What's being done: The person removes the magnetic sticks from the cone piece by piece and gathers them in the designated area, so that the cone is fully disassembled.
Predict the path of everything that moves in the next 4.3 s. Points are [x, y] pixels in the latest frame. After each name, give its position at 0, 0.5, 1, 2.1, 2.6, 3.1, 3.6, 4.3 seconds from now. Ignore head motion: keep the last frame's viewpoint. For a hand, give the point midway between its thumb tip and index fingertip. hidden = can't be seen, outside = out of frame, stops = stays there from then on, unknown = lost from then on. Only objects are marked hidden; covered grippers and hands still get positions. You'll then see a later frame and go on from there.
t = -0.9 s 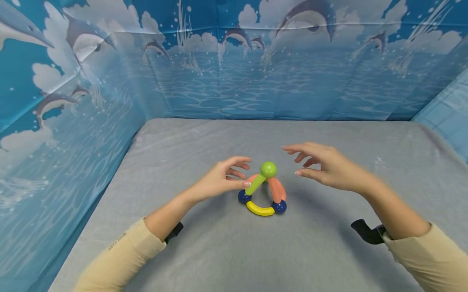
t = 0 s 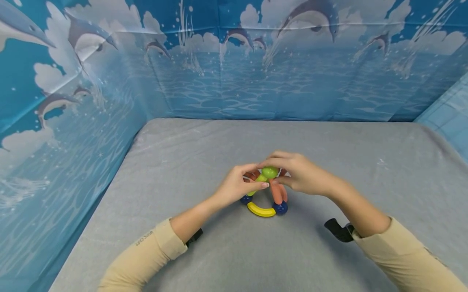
green magnetic ball: [270, 172] [270, 171] [275, 170] [315, 154] stops
left hand: [275, 176] [274, 178] [275, 177] [275, 178] [275, 178] [272, 178] [260, 189] [259, 193]
right hand: [273, 177] [271, 179] [276, 176] [315, 156] [316, 158] [321, 157] [306, 173] [280, 197]

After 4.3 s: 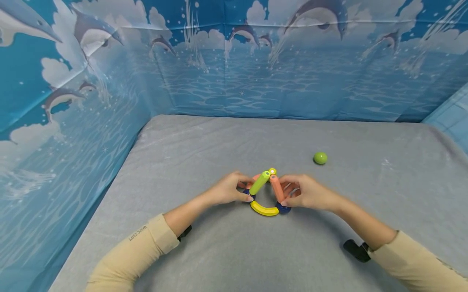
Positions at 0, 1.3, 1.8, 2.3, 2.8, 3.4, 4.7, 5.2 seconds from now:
straight pink magnetic stick: [277, 189] [279, 187] [297, 172] [326, 155] [334, 151] [331, 156] stops
right hand: [283, 196] [284, 195] [301, 181] [330, 163] [338, 158] [339, 163] [281, 174] [277, 173]

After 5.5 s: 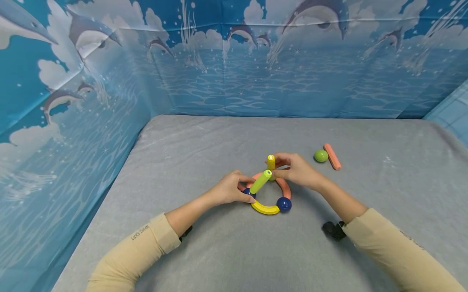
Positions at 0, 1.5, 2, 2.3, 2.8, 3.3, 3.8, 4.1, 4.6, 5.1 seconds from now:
straight yellow magnetic stick: [271, 164] [282, 145] [299, 141] [319, 140] [342, 145] [343, 156] [340, 159] stops
right hand: [276, 169] [287, 147] [304, 143] [323, 142] [346, 147] [350, 159] [346, 154] [316, 155] [273, 184] [260, 188]

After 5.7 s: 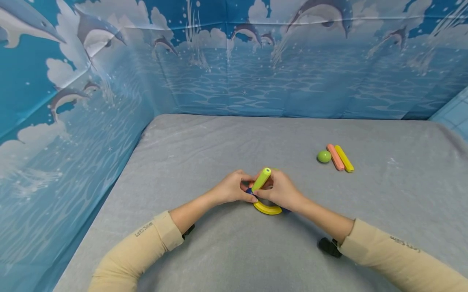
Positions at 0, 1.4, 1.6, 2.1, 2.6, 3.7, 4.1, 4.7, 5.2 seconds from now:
straight lime green magnetic stick: [261, 181] [280, 165] [289, 163] [303, 161] [314, 155] [359, 153] [360, 156] [353, 160] [356, 163]
left hand: [265, 191] [265, 192] [265, 191] [265, 192] [265, 192] [265, 192] [264, 192] [265, 191] [265, 180]
right hand: [260, 188] [278, 174] [290, 168] [302, 170] [316, 159] [365, 155] [367, 160] [362, 160] [340, 150]

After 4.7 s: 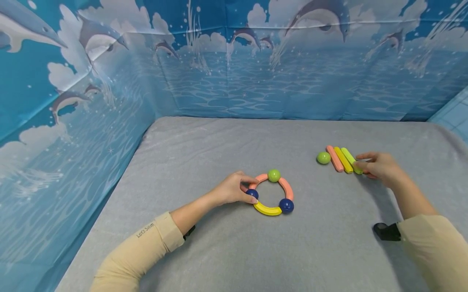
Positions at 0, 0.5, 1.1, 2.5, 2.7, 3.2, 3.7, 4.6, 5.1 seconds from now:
green magnetic ball: [274, 176] [274, 176] [274, 175] [273, 178] [273, 180] [272, 183] [282, 183] [299, 189] [299, 190]
curved pink magnetic stick: [259, 179] [259, 179] [260, 179] [257, 183] [256, 186] [255, 188] [244, 188] [225, 198] [224, 198]
curved pink magnetic stick: [287, 187] [287, 187] [287, 187] [287, 195] [288, 197] [287, 200] [291, 202] [294, 209] [294, 209]
curved yellow magnetic stick: [268, 211] [268, 211] [268, 211] [266, 217] [266, 219] [264, 223] [262, 222] [257, 220] [257, 221]
dark blue magnetic ball: [252, 195] [252, 195] [252, 195] [250, 202] [249, 204] [248, 207] [247, 206] [240, 208] [239, 209]
dark blue magnetic ball: [287, 206] [287, 206] [287, 206] [285, 212] [286, 214] [285, 218] [283, 219] [276, 212] [275, 215]
left hand: [265, 193] [265, 182] [273, 177] [273, 182] [273, 184] [273, 186] [261, 183] [238, 191] [238, 192]
right hand: [362, 161] [340, 152] [284, 174] [275, 183] [275, 185] [274, 188] [284, 189] [303, 191] [303, 193]

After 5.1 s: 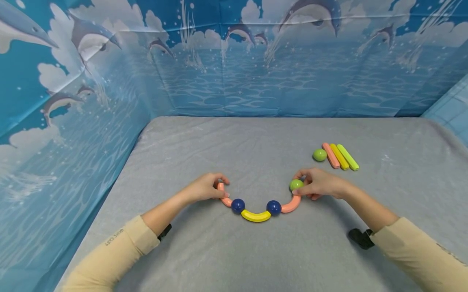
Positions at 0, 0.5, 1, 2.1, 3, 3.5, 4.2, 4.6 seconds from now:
green magnetic ball: [296, 186] [296, 186] [296, 186] [296, 186] [323, 164] stops
left hand: [236, 190] [239, 186] [268, 188] [298, 204] [299, 203] [300, 204] [300, 204] [292, 200]
right hand: [300, 188] [302, 188] [302, 188] [300, 189] [324, 165] [328, 164] [330, 163] [333, 160]

